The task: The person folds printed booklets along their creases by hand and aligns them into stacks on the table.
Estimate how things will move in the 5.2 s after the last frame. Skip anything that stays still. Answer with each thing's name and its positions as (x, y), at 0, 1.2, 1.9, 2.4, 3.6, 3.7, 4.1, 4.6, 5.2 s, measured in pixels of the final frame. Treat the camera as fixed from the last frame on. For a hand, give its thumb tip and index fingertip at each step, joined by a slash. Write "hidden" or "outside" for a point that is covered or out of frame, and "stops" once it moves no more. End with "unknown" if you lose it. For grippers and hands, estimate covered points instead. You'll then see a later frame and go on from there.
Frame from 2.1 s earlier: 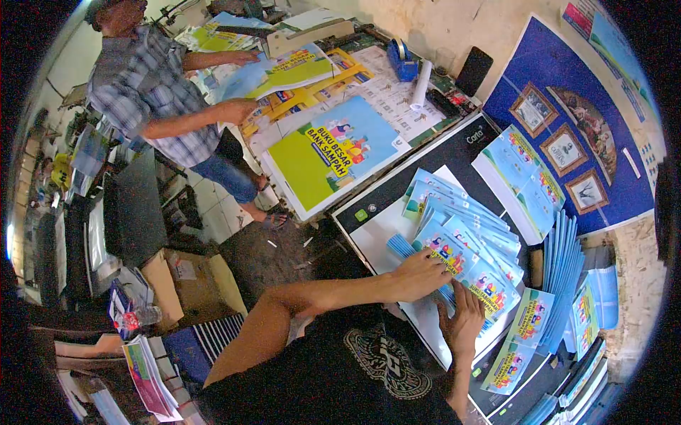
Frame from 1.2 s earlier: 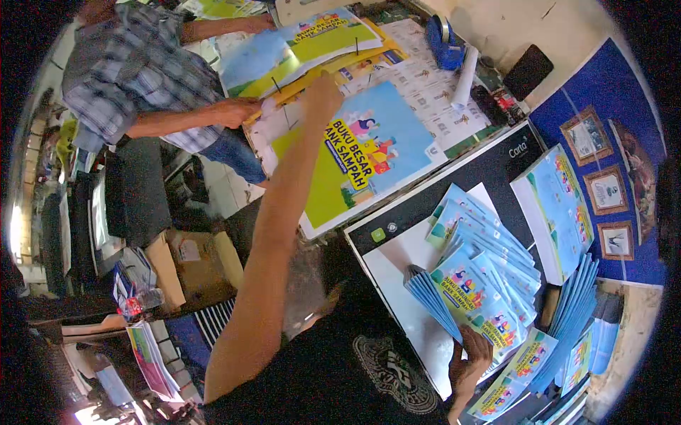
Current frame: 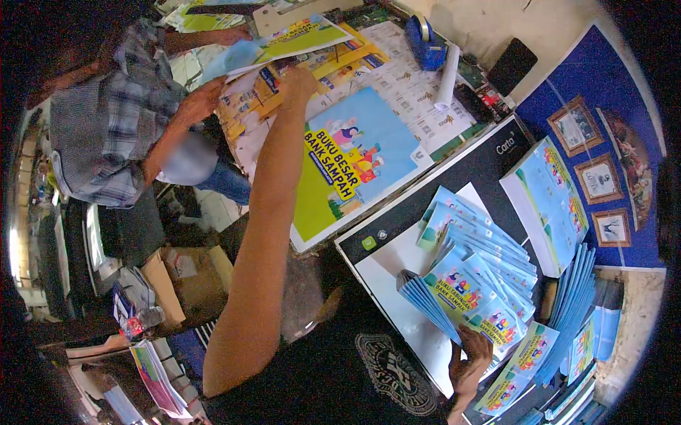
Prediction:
stack of folded blue booklets: (430, 306) (445, 320) (454, 336) (459, 335) (463, 318) (462, 318) (462, 318) (461, 327) (455, 330)
left hand: (311, 80)/(303, 77) (438, 320)/(460, 307) (418, 322)/(414, 286) (422, 319)/(423, 283) (428, 301)/(429, 270) (427, 301)/(428, 271) (425, 303)/(426, 272) (418, 308)/(421, 282) (410, 310)/(414, 284)
right hand: (458, 343)/(461, 333) (452, 351)/(466, 334) (471, 366)/(494, 360) (479, 370)/(492, 362) (483, 351)/(500, 346) (482, 350)/(499, 345) (483, 351)/(498, 347) (483, 361)/(497, 352) (480, 364)/(497, 357)

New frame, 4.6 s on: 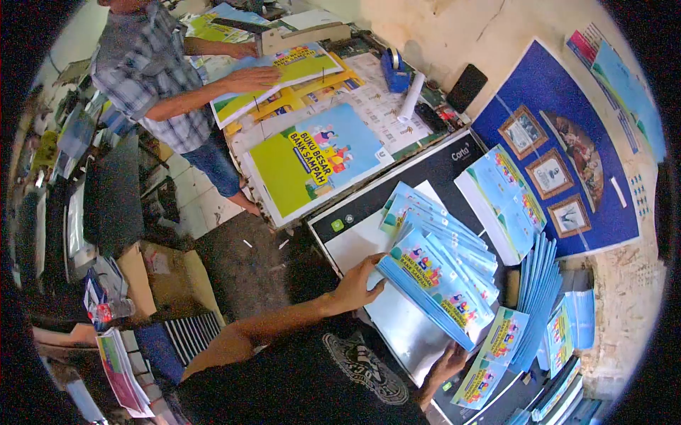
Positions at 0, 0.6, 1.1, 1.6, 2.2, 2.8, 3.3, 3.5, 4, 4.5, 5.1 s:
stack of folded blue booklets: (425, 303) (419, 305) (418, 306) (418, 314) (416, 314) (425, 313) (428, 317) (426, 317) (423, 320) (424, 326) (430, 336)
blue and green printed booklet: (443, 285) (443, 285) (443, 285) (443, 285) (443, 285) (443, 285) (443, 285) (443, 285) (433, 295) (429, 312) (437, 321)
left hand: (382, 281)/(383, 254) (374, 282)/(377, 254) (374, 285)/(378, 252) (384, 288)/(385, 256) (391, 290)/(388, 262) (426, 332)/(457, 282) (413, 305)/(423, 299) (412, 307)/(419, 300) (410, 309)/(419, 304) (413, 324)/(438, 305) (418, 334)/(431, 318)
right hand: (452, 342)/(466, 334) (449, 344)/(466, 337) (448, 347)/(466, 340) (448, 350)/(463, 344) (447, 349)/(462, 344) (443, 342)/(464, 339) (445, 356)/(463, 346) (495, 355)/(508, 348) (462, 323)/(478, 314) (453, 349)/(471, 335) (480, 348)/(483, 339)

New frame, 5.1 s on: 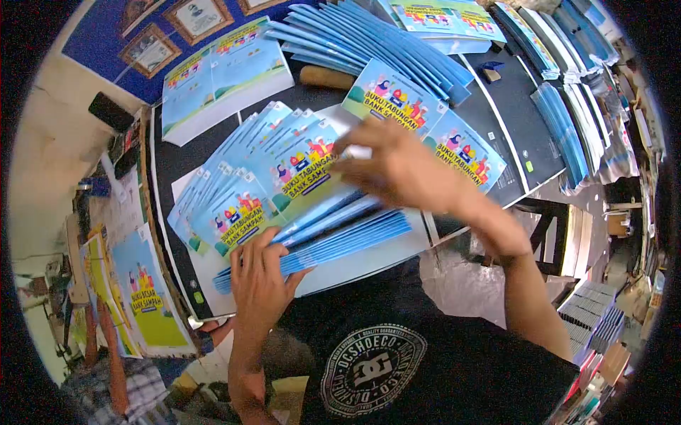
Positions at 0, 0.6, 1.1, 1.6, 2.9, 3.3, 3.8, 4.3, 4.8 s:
stack of folded blue booklets: (317, 252) (308, 252) (304, 252) (306, 251) (323, 247) (325, 247) (303, 258) stops
blue and green printed booklet: (311, 225) (289, 230) (307, 219) (314, 218) (316, 224) (318, 225) (314, 237) (311, 234) (312, 231)
left hand: (309, 269)/(280, 253) (309, 266)/(279, 250) (309, 262)/(277, 249) (308, 265)/(275, 237) (300, 261)/(290, 254) (302, 260)/(292, 255) (304, 266)/(290, 263) stops
right hand: (357, 183)/(341, 174) (315, 217)/(318, 207) (318, 241)/(309, 231) (305, 248)/(304, 240) (393, 220)/(386, 213) (403, 208)/(397, 202) (414, 205)/(412, 187) (429, 188)/(428, 183) (418, 195)/(417, 187)

